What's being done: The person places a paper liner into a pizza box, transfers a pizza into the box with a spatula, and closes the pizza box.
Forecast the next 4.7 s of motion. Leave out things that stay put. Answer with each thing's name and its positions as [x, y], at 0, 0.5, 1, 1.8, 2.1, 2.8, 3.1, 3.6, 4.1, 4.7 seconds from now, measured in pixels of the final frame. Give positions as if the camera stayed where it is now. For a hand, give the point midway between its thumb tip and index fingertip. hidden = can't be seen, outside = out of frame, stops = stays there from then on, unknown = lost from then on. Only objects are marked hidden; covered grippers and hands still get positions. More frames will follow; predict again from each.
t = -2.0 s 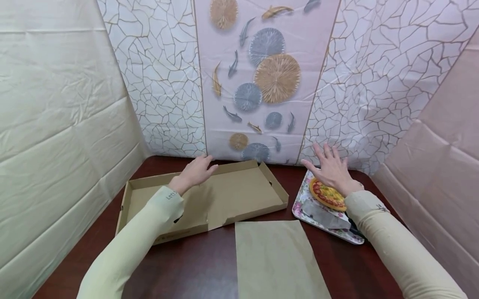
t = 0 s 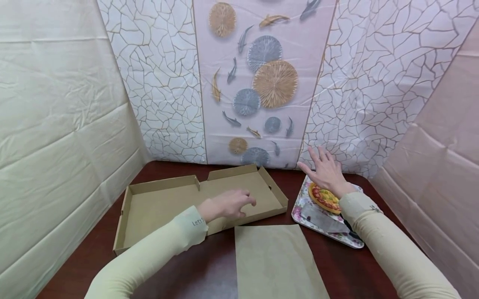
brown paper liner: [277, 265] [277, 265] [277, 265] [277, 265] [279, 262] [279, 263] [278, 261] [278, 260] [279, 259] [275, 255]
left hand: [255, 210] [252, 219] [259, 219] [253, 233] [254, 233] [254, 228] [255, 230] [256, 225] [253, 219] [255, 217]

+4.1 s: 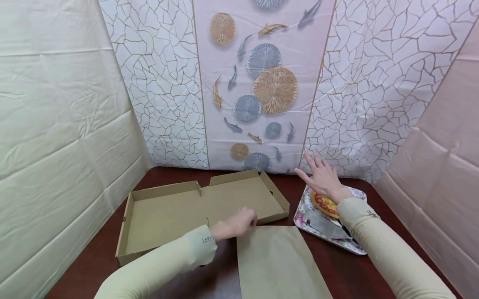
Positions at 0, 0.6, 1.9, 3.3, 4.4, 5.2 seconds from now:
brown paper liner: [280, 264] [276, 260] [272, 252] [258, 232] [252, 226] [248, 223]
left hand: [254, 224] [255, 222] [251, 213] [237, 196] [230, 193] [226, 192]

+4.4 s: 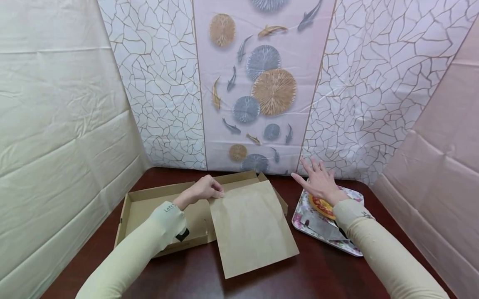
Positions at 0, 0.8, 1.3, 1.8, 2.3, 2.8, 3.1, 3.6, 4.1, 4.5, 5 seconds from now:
brown paper liner: [251, 228] [247, 224] [245, 220] [242, 216] [238, 214] [234, 210] [231, 208] [228, 209] [226, 208] [224, 208] [218, 209]
left hand: [229, 194] [225, 193] [221, 189] [219, 187] [215, 187] [210, 185] [207, 184] [205, 185] [203, 185] [201, 185] [196, 186]

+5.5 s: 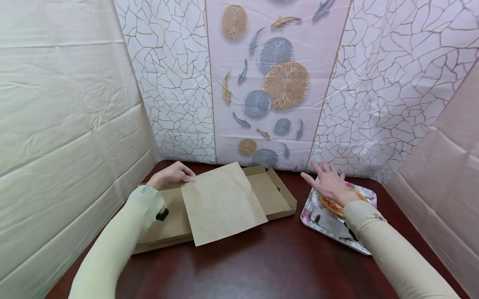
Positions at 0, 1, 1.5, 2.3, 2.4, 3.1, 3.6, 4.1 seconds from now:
brown paper liner: [222, 203] [210, 204] [205, 204] [202, 205] [201, 206] [200, 206] [196, 208] [192, 208]
left hand: [200, 180] [191, 180] [187, 180] [184, 179] [184, 179] [182, 179] [180, 180] [177, 181]

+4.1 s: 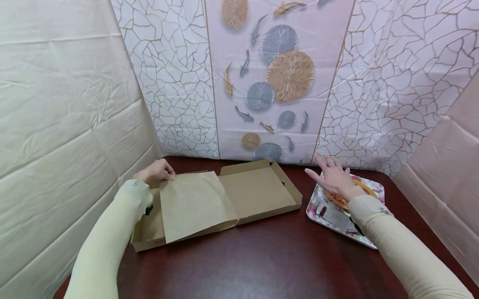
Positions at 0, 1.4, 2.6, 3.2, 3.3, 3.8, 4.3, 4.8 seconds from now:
brown paper liner: [195, 205] [185, 204] [182, 207] stops
left hand: [180, 178] [170, 177] [168, 178] [168, 179] [168, 179] [169, 180] [176, 175] [198, 159]

